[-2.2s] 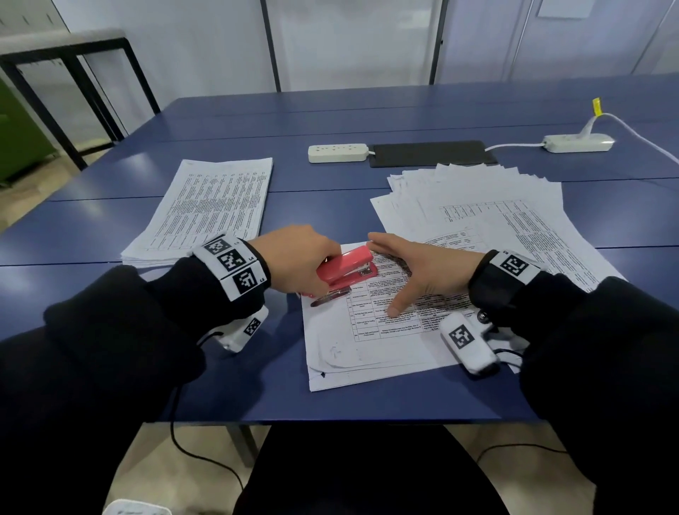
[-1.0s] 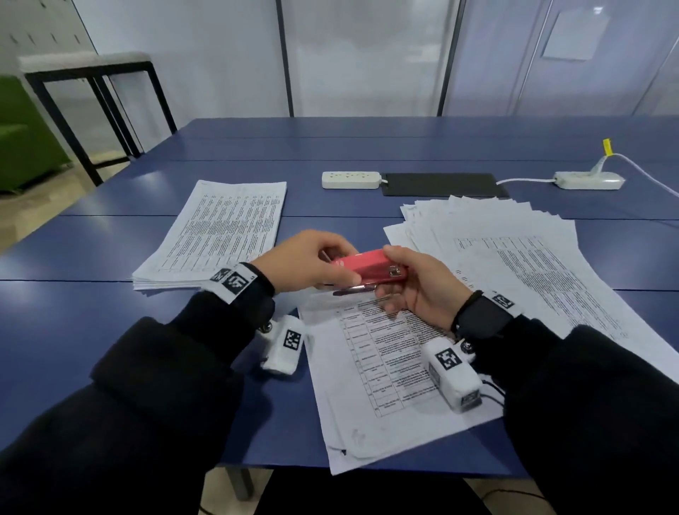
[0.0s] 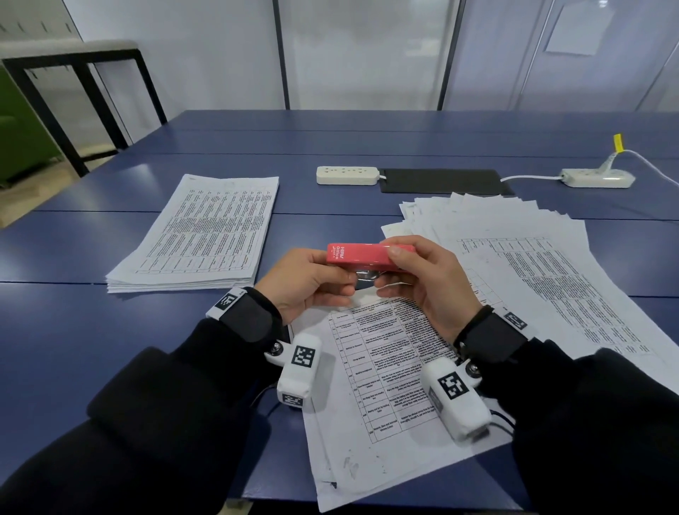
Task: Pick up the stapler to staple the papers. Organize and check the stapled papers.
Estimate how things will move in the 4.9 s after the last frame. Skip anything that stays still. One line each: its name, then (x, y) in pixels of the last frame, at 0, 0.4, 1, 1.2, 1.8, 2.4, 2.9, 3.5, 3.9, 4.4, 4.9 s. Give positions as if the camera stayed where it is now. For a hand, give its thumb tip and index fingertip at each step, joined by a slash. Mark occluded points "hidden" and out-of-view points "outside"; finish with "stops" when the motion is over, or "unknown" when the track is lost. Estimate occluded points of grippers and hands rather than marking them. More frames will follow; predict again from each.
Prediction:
red stapler: (370, 258) (377, 261) hidden hidden hidden (374, 281) (221, 305) (225, 335) stops
set of printed sheets with a smudged corner: (398, 382) (398, 382) (398, 382) (398, 382) (398, 382) (398, 382) (398, 382) (427, 292) (432, 134) (388, 199) (384, 179)
left hand: (350, 284)/(354, 275) (297, 283)/(299, 278) unknown

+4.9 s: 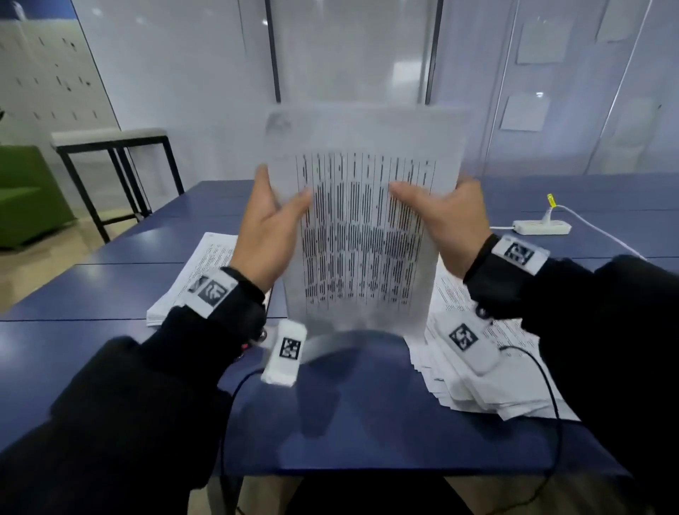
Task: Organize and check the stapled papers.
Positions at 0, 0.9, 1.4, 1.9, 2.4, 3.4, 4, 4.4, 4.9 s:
red stapler: (255, 336) (255, 336) (255, 336) (255, 336) (255, 336) (245, 346) (452, 248) (442, 252) (432, 243)
set of printed sheets with a smudged corner: (359, 228) (346, 242) (342, 243) (338, 248) (338, 245) (115, 291) (315, 367) (317, 361) (321, 344)
left hand: (311, 184)/(279, 157) (294, 178)/(279, 170) (277, 186)/(286, 180) (277, 214)/(285, 207) (274, 231)/(279, 220) (35, 232)/(46, 240) (293, 304)/(285, 324) (302, 288)/(290, 308) (303, 273)/(290, 290)
right hand: (389, 185)/(399, 180) (381, 178)/(386, 175) (377, 196)/(378, 189) (371, 212)/(374, 203) (360, 219)/(364, 206) (245, 349)/(259, 338) (455, 209)/(443, 230) (446, 216)/(429, 241) (434, 215)/(433, 237)

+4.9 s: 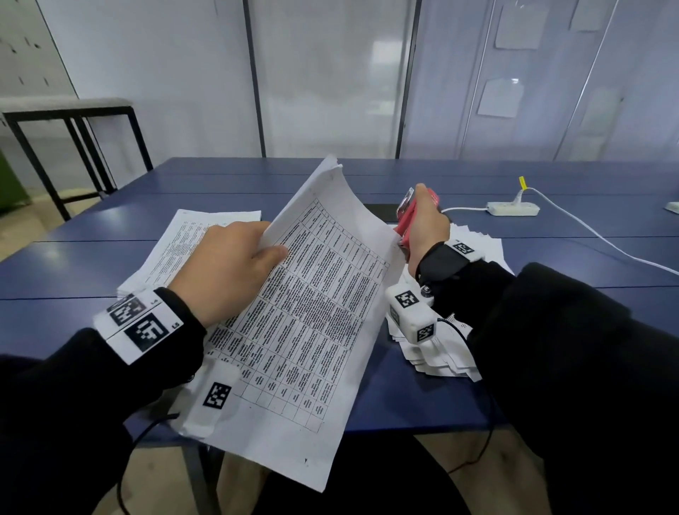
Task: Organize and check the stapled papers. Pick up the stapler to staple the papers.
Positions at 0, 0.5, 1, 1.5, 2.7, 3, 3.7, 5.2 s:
red stapler: (412, 216) (408, 218) (374, 280) (365, 305) stops
set of printed sheets with a smudged corner: (302, 316) (296, 315) (237, 309) (249, 294) (200, 249) (199, 249) (200, 250) (203, 244)
left hand: (284, 243)/(271, 261) (276, 242)/(262, 262) (203, 252)/(213, 256) (195, 254)/(205, 247) (139, 277)/(144, 269) (133, 276)/(135, 268) (135, 279)/(145, 278) (346, 293)/(349, 267)
right hand: (414, 189)/(412, 211) (404, 192)/(398, 218) (346, 262)/(362, 280) (317, 248)/(318, 266) (228, 278)/(240, 271) (233, 275)/(248, 267) (238, 274)/(247, 270) (446, 249)/(457, 254)

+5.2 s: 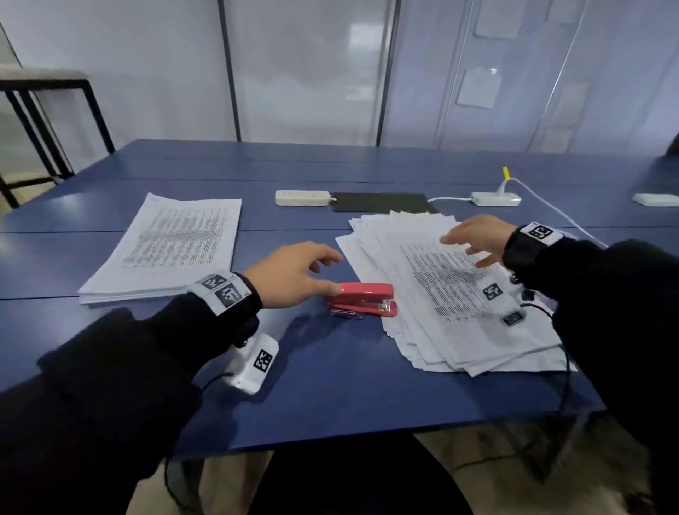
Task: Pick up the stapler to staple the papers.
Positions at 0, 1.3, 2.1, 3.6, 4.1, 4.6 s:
red stapler: (362, 299) (232, 286) (293, 274) (327, 293) (314, 297) (312, 280)
set of printed sheets: (456, 285) (432, 255) (380, 336) (368, 336) stops
left hand: (340, 288)/(342, 260) (212, 307)/(209, 292) (286, 292)/(282, 273) (309, 303)/(308, 290) (298, 309)/(300, 291) (297, 294)/(307, 274)
right hand: (440, 241)/(450, 245) (444, 192)/(442, 193) (339, 339)/(326, 279) (350, 334)/(334, 279) (352, 333)/(338, 277) (334, 285)/(331, 260)

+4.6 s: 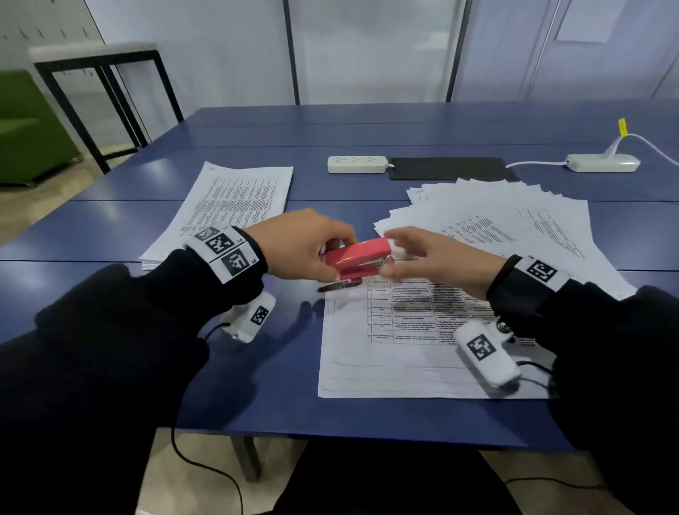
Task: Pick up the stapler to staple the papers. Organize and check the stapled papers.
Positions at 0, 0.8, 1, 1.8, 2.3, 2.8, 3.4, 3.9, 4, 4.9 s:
red stapler: (355, 261) (396, 220) (391, 228) hidden hidden hidden (339, 271) (233, 293) (218, 307) hidden
set of printed sheets: (430, 329) (430, 329) (430, 329) (430, 329) (430, 329) (430, 329) (430, 329) (444, 316) (446, 318) (437, 194)
left hand: (340, 274)/(352, 253) (377, 250)/(379, 247) (372, 254)/(372, 247) unknown
right hand: (380, 268)/(380, 237) (400, 215)/(388, 240) (395, 220)/(389, 246) unknown

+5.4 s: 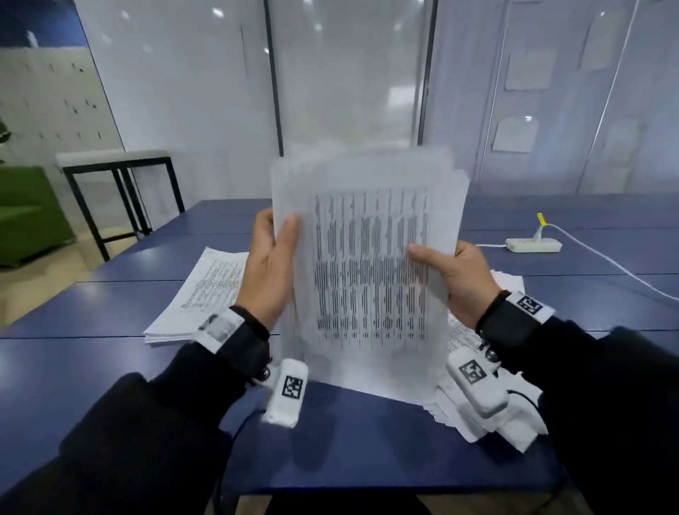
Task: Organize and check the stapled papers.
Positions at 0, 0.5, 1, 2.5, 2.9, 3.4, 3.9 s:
set of printed sheets: (369, 271) (354, 260) (341, 266) (328, 267) (334, 251) (331, 255) (335, 271)
left hand: (296, 219)/(301, 210) (341, 262)/(288, 219) (316, 258)/(269, 220) (288, 205)/(276, 191) (286, 208)/(279, 202) (285, 242)/(281, 233) (300, 280)/(296, 287)
right hand: (411, 251)/(408, 244) (384, 237)/(390, 215) (372, 228)/(376, 220) (377, 179)/(369, 190) (376, 183)/(371, 202) (365, 214)/(363, 224) (366, 249)/(361, 254)

